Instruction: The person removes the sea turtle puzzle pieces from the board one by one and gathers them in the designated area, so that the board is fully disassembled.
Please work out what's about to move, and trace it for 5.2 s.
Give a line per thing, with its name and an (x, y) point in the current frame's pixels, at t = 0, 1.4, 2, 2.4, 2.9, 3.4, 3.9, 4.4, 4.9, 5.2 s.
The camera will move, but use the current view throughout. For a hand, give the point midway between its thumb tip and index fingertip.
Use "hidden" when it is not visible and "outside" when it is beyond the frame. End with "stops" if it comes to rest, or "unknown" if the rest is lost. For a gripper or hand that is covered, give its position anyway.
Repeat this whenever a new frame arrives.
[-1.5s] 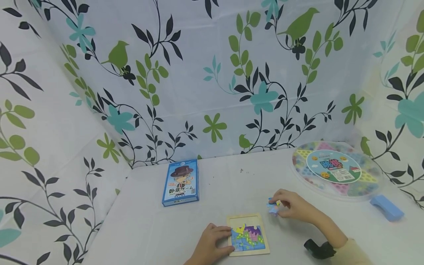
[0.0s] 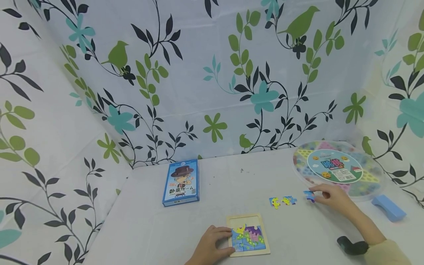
right hand: (307, 193) (301, 196) (301, 195) (291, 190) (265, 190) (242, 207) (236, 217) (234, 225) (233, 230) (232, 231)

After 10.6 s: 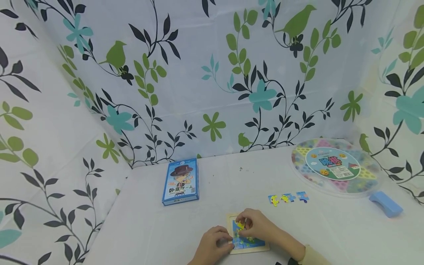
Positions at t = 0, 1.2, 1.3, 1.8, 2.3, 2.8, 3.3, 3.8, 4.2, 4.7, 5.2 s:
blue and yellow puzzle piece: (239, 227) (278, 213) stops
right hand: (233, 227) (274, 213) (275, 213) (275, 214) (275, 215) (274, 210) (255, 214) (242, 220) (241, 225) stops

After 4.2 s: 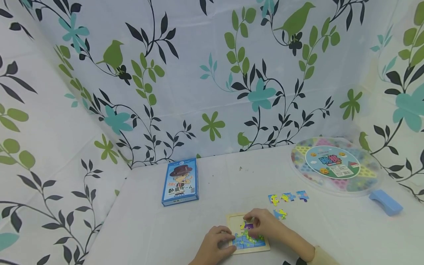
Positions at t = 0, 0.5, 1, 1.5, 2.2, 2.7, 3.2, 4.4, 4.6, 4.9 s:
green, yellow and purple puzzle piece: (247, 230) (248, 229) (247, 228) (247, 229) (247, 227) (247, 223) (253, 213) (294, 208) (295, 210) (294, 212)
right hand: (241, 225) (242, 229) (241, 228) (241, 228) (242, 226) (241, 221) (249, 212) (290, 205) (292, 208) (292, 210)

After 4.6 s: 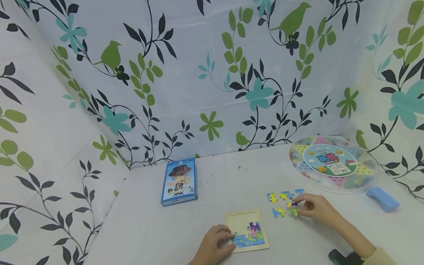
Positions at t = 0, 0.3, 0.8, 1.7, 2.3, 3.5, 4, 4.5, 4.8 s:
right hand: (290, 206) (290, 208) (289, 209) (290, 203) (268, 201) (252, 226) stops

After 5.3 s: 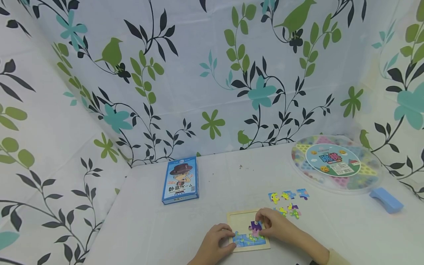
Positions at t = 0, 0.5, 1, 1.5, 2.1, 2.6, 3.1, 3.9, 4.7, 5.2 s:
purple and pink puzzle piece: (256, 226) (256, 226) (255, 226) (255, 226) (255, 225) (260, 217) (282, 204) (306, 204) (310, 208) (311, 208)
right hand: (253, 227) (253, 227) (253, 226) (253, 226) (253, 225) (257, 217) (280, 205) (304, 204) (308, 207) (308, 207)

